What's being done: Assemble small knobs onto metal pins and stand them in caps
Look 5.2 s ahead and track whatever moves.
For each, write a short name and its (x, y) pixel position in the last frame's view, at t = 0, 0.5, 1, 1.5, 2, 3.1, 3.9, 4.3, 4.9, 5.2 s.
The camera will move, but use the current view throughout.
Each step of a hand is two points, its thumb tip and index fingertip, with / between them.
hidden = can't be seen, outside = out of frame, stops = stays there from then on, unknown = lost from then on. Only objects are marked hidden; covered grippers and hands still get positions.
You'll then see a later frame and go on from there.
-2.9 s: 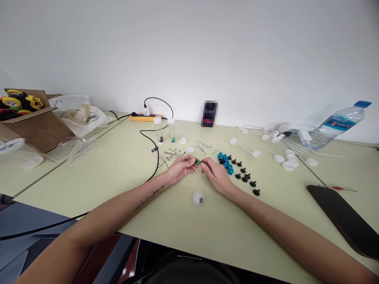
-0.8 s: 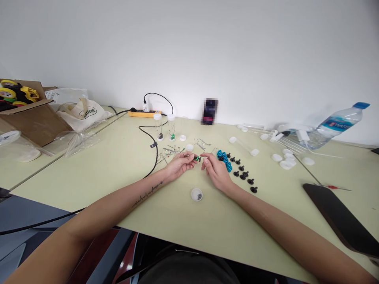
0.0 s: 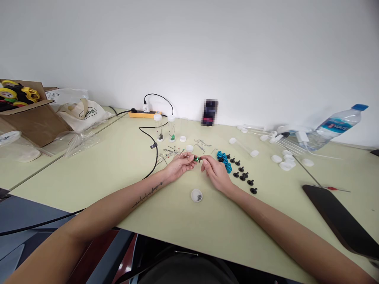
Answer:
green and black knob on metal pin: (198, 159) (198, 161) (198, 160) (198, 160) (198, 160) (199, 161) (198, 162) (197, 163) (200, 169) (199, 170)
left hand: (194, 157)/(195, 158) (196, 160)/(197, 160) (195, 159)/(196, 160) (195, 159)/(196, 159) (195, 159)/(196, 159) (196, 160)/(197, 160) (198, 163)/(196, 164) (199, 162)/(201, 163) (190, 137)/(191, 128) (189, 124)/(185, 114)
right hand: (205, 161)/(200, 160) (203, 162)/(202, 167) (205, 161)/(201, 165) (206, 160)/(201, 161) (201, 163)/(200, 163) (201, 163)/(200, 166) (199, 167)/(200, 174) (209, 156)/(204, 161) (212, 160)/(204, 162) (217, 164)/(202, 164)

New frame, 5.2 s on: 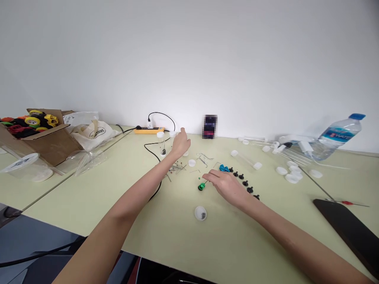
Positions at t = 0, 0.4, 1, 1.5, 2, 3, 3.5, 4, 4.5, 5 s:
green and black knob on metal pin: (202, 186) (207, 169) (210, 169) (205, 176) (200, 183) (198, 182) (196, 178) (195, 181) (194, 184) (193, 183)
clear tube with white base: (185, 148) (202, 161) (203, 177) (210, 176) (200, 176) (199, 182) (201, 172) (196, 171) (197, 176) (200, 172)
white tube cap: (192, 163) (192, 163) (192, 163) (192, 163) (192, 163) (192, 163) (192, 163) (192, 163) (206, 159) (212, 160)
small metal hex key: hidden hidden hidden hidden hidden (202, 161) (204, 165) (196, 169) hidden hidden
left hand: (190, 140)/(186, 131) (205, 154)/(201, 148) (218, 178)/(213, 170) (221, 181)/(219, 174) (207, 173)/(204, 165) (205, 189)/(204, 181) (203, 184)/(200, 174) (200, 180)/(197, 172) (200, 178)/(201, 172) (200, 177)/(202, 177)
right hand: (219, 179)/(205, 179) (227, 159)/(218, 159) (230, 170)/(214, 169) (222, 185)/(221, 191) (220, 166)/(215, 165) (212, 171)/(211, 175) (213, 162)/(208, 165) (198, 164)/(195, 159) (208, 163)/(204, 157) (215, 164)/(208, 156)

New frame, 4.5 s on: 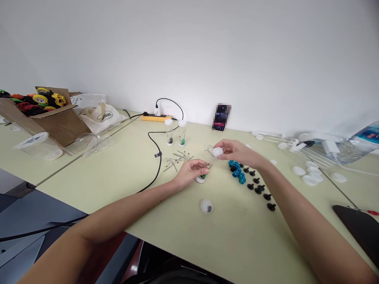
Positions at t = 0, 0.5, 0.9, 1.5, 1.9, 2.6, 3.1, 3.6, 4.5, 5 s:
green and black knob on metal pin: (202, 177) (201, 176) (200, 177) (201, 178) (203, 179) (204, 177) (204, 176) (195, 134) (184, 136) (184, 136)
clear tube with white base: (205, 169) (210, 165) (209, 167) (210, 170) (212, 170) (208, 166) (209, 166) (198, 128) (185, 131) (185, 131)
white tube cap: (217, 151) (226, 153) (221, 154) (222, 159) (225, 159) (214, 152) (212, 150) (201, 117) hidden hidden
left hand: (209, 171)/(210, 165) (209, 170)/(211, 170) (210, 172)/(212, 172) (211, 174)/(214, 173) (211, 173)/(215, 167) (208, 170)/(212, 163) (210, 170)/(209, 151) (204, 122)/(207, 113) (194, 131)/(191, 128) (191, 128)/(187, 124)
right hand: (219, 156)/(215, 150) (228, 158)/(220, 149) (225, 160)/(215, 151) (227, 163)/(222, 163) (225, 153)/(215, 141) (227, 147)/(221, 123) (220, 154)/(216, 126) (243, 154)/(233, 130) (244, 159)/(230, 141) (247, 153)/(241, 151)

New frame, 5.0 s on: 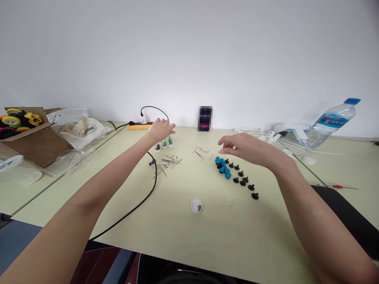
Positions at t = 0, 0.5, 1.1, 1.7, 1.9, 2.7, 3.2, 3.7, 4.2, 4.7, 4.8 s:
black round knob: (219, 166) (219, 166) (204, 176) (194, 186) (194, 186) (194, 186) (194, 186) (194, 186) (194, 186) (195, 186) (197, 187)
small metal hex key: hidden hidden hidden (198, 155) (198, 154) (196, 153) (195, 173) (199, 168) stops
thin metal pin: hidden hidden hidden hidden hidden hidden hidden (180, 164) (191, 179) (192, 181) (195, 181)
left hand: (176, 132)/(172, 128) (202, 134)/(198, 132) (191, 167)/(192, 168) (191, 170)/(192, 170) (191, 173)/(192, 175) (171, 158)/(172, 161) (169, 165)/(170, 169) (176, 159)/(181, 161) (183, 169)/(185, 172) (185, 173)/(188, 175) (187, 175)/(189, 177)
right hand: (224, 150)/(221, 148) (222, 161)/(226, 167) (206, 172)/(209, 176) (205, 159)/(205, 164) (204, 155)/(205, 158) (205, 163)/(202, 165) (204, 174)/(199, 174) (205, 169)/(203, 169) stops

